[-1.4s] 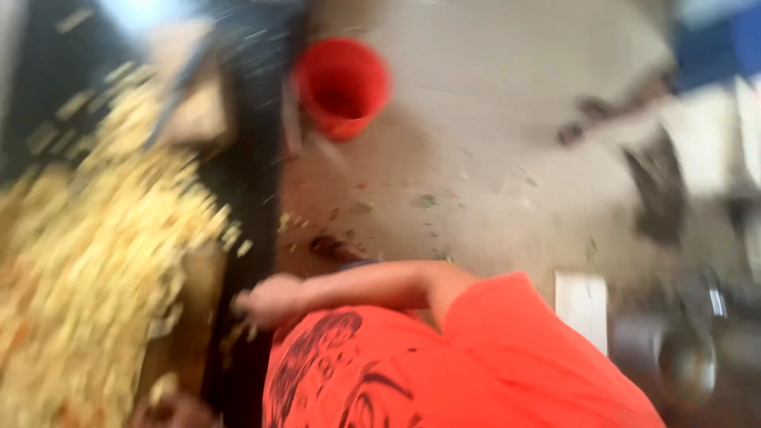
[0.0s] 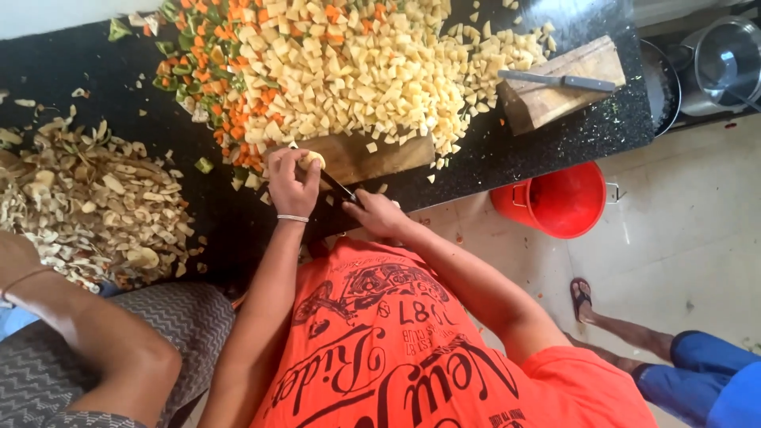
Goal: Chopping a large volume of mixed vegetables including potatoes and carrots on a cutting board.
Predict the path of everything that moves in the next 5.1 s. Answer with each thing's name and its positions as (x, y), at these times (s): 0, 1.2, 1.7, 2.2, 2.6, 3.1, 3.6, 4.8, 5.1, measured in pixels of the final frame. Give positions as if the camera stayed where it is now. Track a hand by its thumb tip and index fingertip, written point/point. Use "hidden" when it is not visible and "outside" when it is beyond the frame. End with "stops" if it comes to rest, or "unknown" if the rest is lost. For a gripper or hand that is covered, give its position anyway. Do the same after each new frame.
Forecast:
black kitchen knife: (340, 188) (332, 174) (333, 164) (332, 165) (343, 182) (322, 178) (329, 183) (371, 153) (383, 145)
peeled potato: (312, 160) (305, 168) (316, 168) (318, 163) (313, 167) (303, 176) (305, 176) (301, 177) (315, 164)
left hand: (317, 160)/(305, 152) (319, 171)/(305, 156) (325, 177)/(315, 156) (321, 174)/(314, 154) (311, 181)/(304, 169) (311, 181)/(302, 171) (306, 182)/(307, 167) (306, 187)/(294, 171) (312, 175)/(305, 168)
right hand: (345, 205)/(360, 204) (345, 203)/(357, 208) (346, 198)/(363, 196) (345, 201)/(359, 188) (345, 198)/(357, 194) (341, 211)/(351, 204) (344, 211)/(352, 205) (705, 104)/(679, 110) (386, 183)/(398, 181)

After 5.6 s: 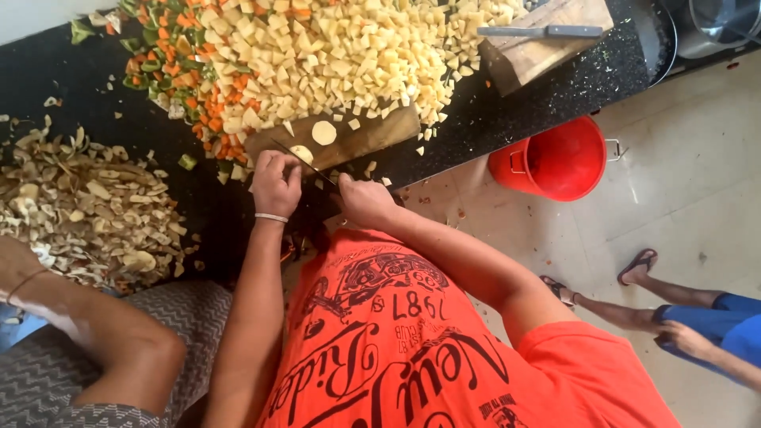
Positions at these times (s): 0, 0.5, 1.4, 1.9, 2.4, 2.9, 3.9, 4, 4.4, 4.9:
black kitchen knife: (314, 170) (314, 171) (327, 144) (325, 158) (318, 159) (341, 171) (316, 172) (317, 173) (340, 165) (332, 166)
left hand: (297, 168)/(294, 164) (297, 169)/(293, 153) (297, 172)/(309, 151) (311, 171)/(292, 144) (307, 174)/(295, 152) (310, 169)/(296, 156) (296, 170)/(292, 165) (296, 170)/(293, 166) (299, 162)/(291, 151) (311, 157)/(294, 139)
right hand: (334, 196)/(348, 187) (333, 201)/(348, 191) (333, 184)/(348, 189) (336, 194)/(355, 191) (330, 193)/(349, 186) (352, 195)/(368, 188) (331, 195)/(346, 185) (332, 197)/(347, 188) (347, 187)/(365, 184) (344, 192)/(360, 189)

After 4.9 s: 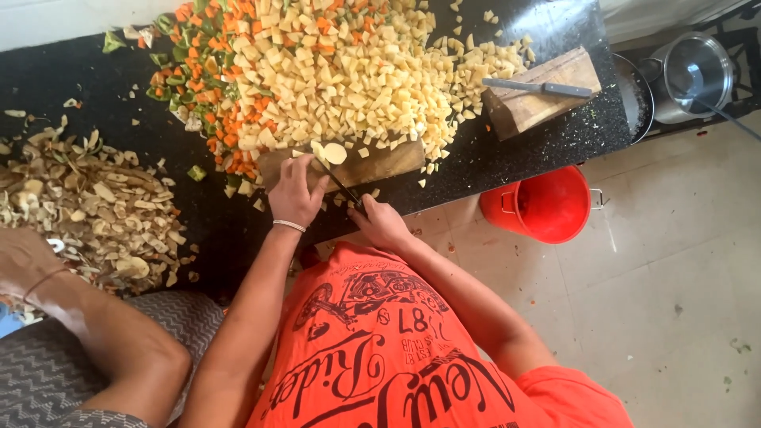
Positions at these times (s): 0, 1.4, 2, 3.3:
black kitchen knife: (340, 185) (351, 161) (325, 184) (326, 193)
peeled potato: (316, 165) (323, 168) (306, 185) (310, 183)
left hand: (321, 176)/(308, 157) (323, 171)/(327, 164) (307, 193)/(302, 182) (306, 191)/(312, 167)
right hand: (349, 211)/(365, 209) (358, 199)/(373, 202) (338, 216)/(355, 210) (337, 224)/(352, 216)

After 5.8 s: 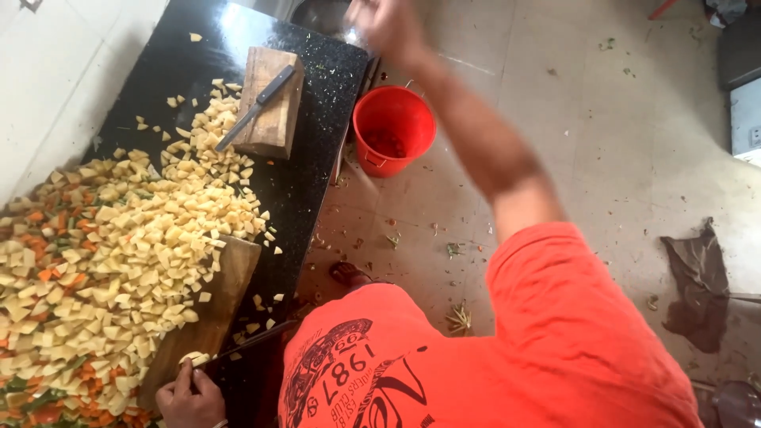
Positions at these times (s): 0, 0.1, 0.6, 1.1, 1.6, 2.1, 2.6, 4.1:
black kitchen knife: (252, 341) (252, 341) (225, 333) (220, 341) (194, 317) (215, 305) (235, 285) (236, 280)
peeled potato: (195, 359) (196, 359) (196, 340) (197, 344) (201, 343) (200, 337) (189, 327) (187, 333)
left hand: (196, 372)/(186, 365) (197, 373)/(187, 367) (198, 356)/(189, 346) (201, 357)/(180, 344) (200, 361)/(189, 335) (208, 343)/(189, 339) (202, 333)/(171, 331) (198, 331)/(180, 334)
right hand: (336, 37)/(339, 36) (308, 106)/(310, 109) (255, 350)/(236, 324) (245, 342)/(240, 338) (236, 337)/(231, 323) (246, 326)/(250, 310) (248, 318)/(245, 296) (252, 301)/(256, 285)

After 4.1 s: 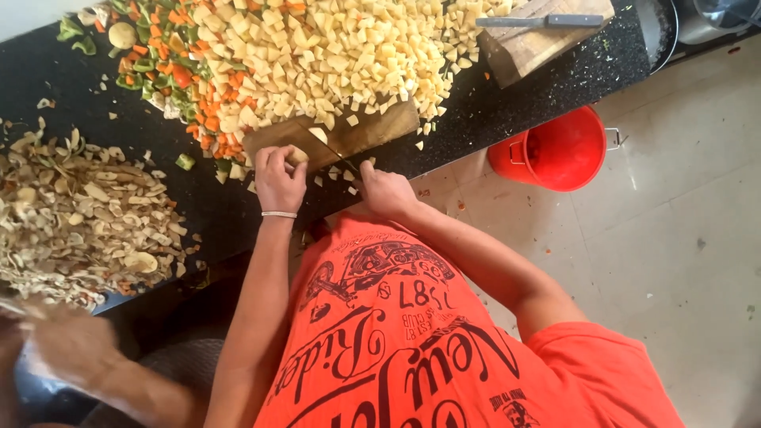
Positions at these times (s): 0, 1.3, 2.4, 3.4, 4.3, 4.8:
black kitchen knife: (338, 155) (348, 102) (368, 101) (329, 131) (330, 130) (337, 145)
peeled potato: (121, 36) (121, 36) hidden (304, 122) (310, 118) (308, 113)
left hand: (303, 163)/(293, 152) (279, 152)/(274, 146) (162, 60)/(168, 60) (314, 130)/(308, 128) (314, 133)/(312, 129) (317, 130)/(313, 126)
right hand: (356, 184)/(369, 176) (356, 145)/(372, 144) (363, 126)/(381, 126) (343, 160)/(360, 155) (346, 157)/(361, 153) (352, 171)/(367, 156)

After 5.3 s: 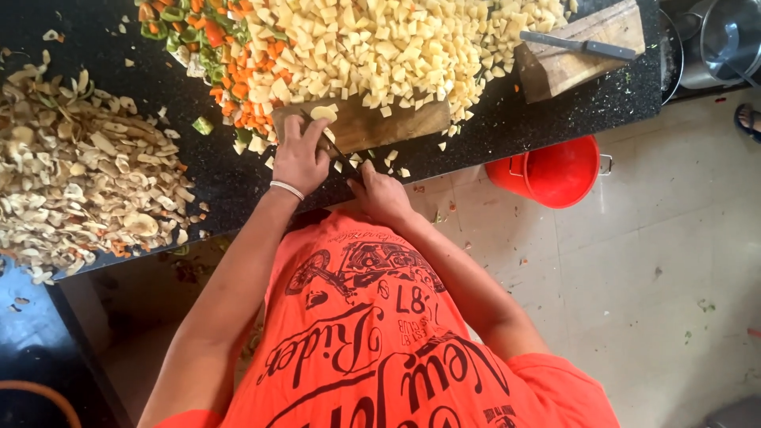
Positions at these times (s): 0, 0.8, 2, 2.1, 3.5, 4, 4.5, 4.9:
black kitchen knife: (338, 152) (343, 143) (348, 132) (344, 135) (333, 138) (346, 155) (334, 149) (362, 128)
left hand: (318, 150)/(323, 118) (322, 153)/(307, 136) (317, 139)/(314, 132) (314, 130)/(313, 122) (316, 141)/(316, 139) (319, 142)/(314, 138) (314, 146)/(321, 112) (315, 142)/(329, 127)
right hand: (351, 183)/(367, 174) (355, 178)/(369, 175) (361, 168)/(379, 166) (357, 167)/(375, 165) (350, 171)/(365, 167) (358, 178)/(373, 171) (352, 181)/(369, 172) (367, 170)/(380, 169)

